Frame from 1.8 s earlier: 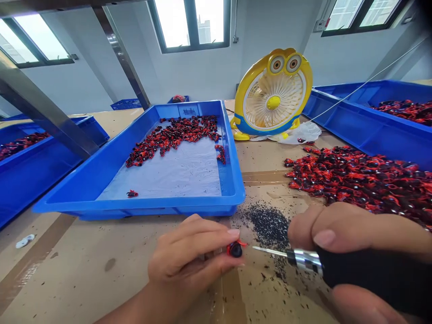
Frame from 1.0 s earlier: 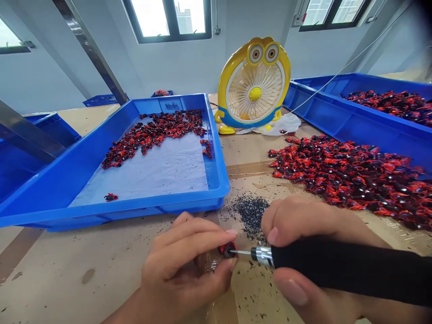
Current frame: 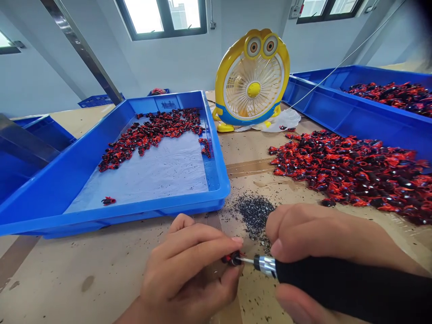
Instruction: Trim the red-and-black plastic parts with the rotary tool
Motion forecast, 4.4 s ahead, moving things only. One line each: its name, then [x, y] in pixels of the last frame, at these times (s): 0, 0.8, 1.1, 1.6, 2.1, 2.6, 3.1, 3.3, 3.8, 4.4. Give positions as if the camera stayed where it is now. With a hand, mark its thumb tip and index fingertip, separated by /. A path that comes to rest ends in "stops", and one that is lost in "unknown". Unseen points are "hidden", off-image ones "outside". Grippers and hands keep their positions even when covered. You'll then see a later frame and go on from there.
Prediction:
black rotary tool: [348, 286] [344, 277] [345, 279] [343, 280] [342, 275] [343, 274] [342, 273] [340, 274] [341, 271] [373, 259]
left hand: [237, 255]/[243, 245] [239, 258]/[245, 247] [238, 256]/[246, 247] [240, 257]/[248, 247] [242, 258]/[247, 246] [241, 259]/[247, 247] [243, 261]/[247, 250] [243, 262]/[246, 250] [242, 258]/[248, 251] [235, 252]/[243, 243]
right hand: [261, 291]/[279, 270] [262, 281]/[279, 261] [257, 276]/[274, 259] [255, 278]/[270, 258] [256, 271]/[271, 254] [254, 270]/[269, 254] [256, 302]/[270, 261] [252, 288]/[268, 259] [250, 269]/[267, 254] [287, 262]/[297, 245]

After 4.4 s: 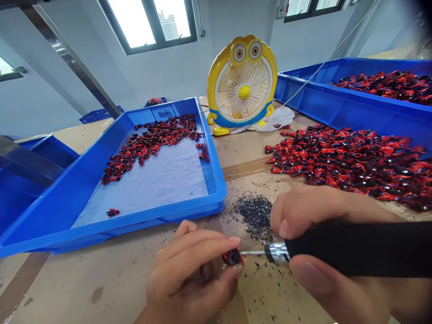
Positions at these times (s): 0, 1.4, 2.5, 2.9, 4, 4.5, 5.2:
black rotary tool: [351, 249] [358, 259] [344, 256] [343, 256] [350, 252] [355, 252] hidden
left hand: [235, 253]/[240, 243] [236, 249]/[240, 242] [242, 252]/[247, 249] [241, 255]/[246, 249] [236, 255]/[247, 254] [240, 250]/[246, 248] [238, 257]/[241, 238]
right hand: [275, 259]/[287, 241] [267, 258]/[286, 247] [264, 250]/[267, 253] [263, 251]/[266, 254] [261, 250]/[267, 250] [269, 246]/[274, 245] unknown

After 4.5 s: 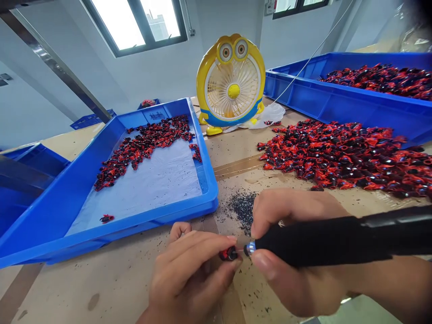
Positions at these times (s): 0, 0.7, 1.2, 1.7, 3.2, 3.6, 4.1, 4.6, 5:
black rotary tool: [331, 241] [349, 242] [345, 242] [337, 249] [327, 254] stops
small red-and-black plastic part: [229, 254] [224, 252] [226, 251] [230, 252] [232, 262] [233, 263] [231, 261] [229, 259] [228, 257]
left hand: [231, 248]/[236, 245] [228, 254]/[231, 236] [230, 253]/[230, 239] [236, 256]/[232, 244] [245, 271]/[248, 254] [240, 263]/[240, 253] [238, 262]/[242, 251] stops

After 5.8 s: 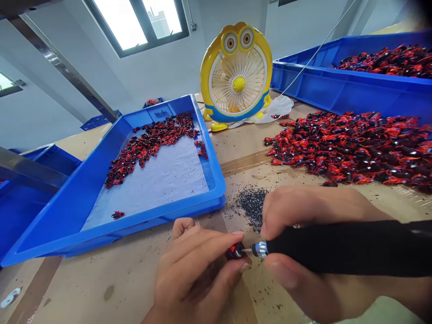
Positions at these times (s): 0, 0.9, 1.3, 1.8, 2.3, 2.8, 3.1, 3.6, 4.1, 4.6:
black rotary tool: [341, 248] [365, 248] [363, 251] [341, 251] [340, 240] [342, 247] [343, 248] [340, 244] [341, 251] [366, 241]

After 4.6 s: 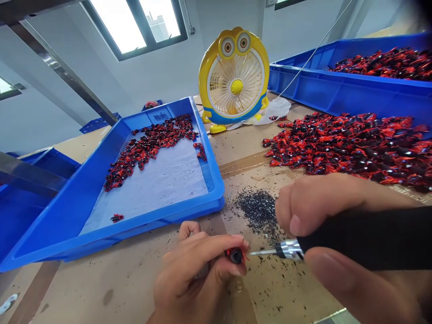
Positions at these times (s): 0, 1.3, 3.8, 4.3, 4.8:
black rotary tool: [361, 240] [346, 250] hidden [323, 250] [351, 254]
small red-and-black plastic part: [235, 256] [234, 255] [195, 212] [203, 223] [227, 233]
left hand: [247, 261]/[245, 242] [247, 255]/[231, 250] [188, 211]/[194, 200] [193, 224]/[200, 206] [221, 234]/[228, 219]
right hand: [308, 243]/[298, 237] [287, 268]/[291, 240] unknown

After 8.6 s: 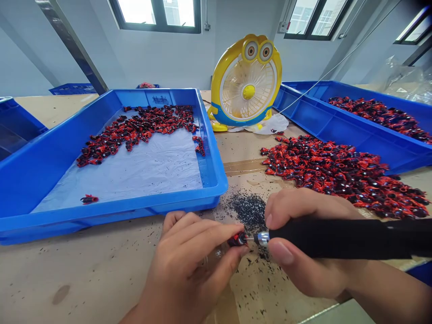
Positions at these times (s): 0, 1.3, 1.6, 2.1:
black rotary tool: [343, 238] [386, 256] [378, 254] [365, 245]
left hand: [235, 237]/[245, 233] [226, 234]/[241, 230] [229, 230]/[241, 229] [230, 234]/[240, 228]
right hand: [261, 233]/[273, 234] [303, 264]/[306, 245] [279, 246]/[296, 239] [262, 237]/[271, 234]

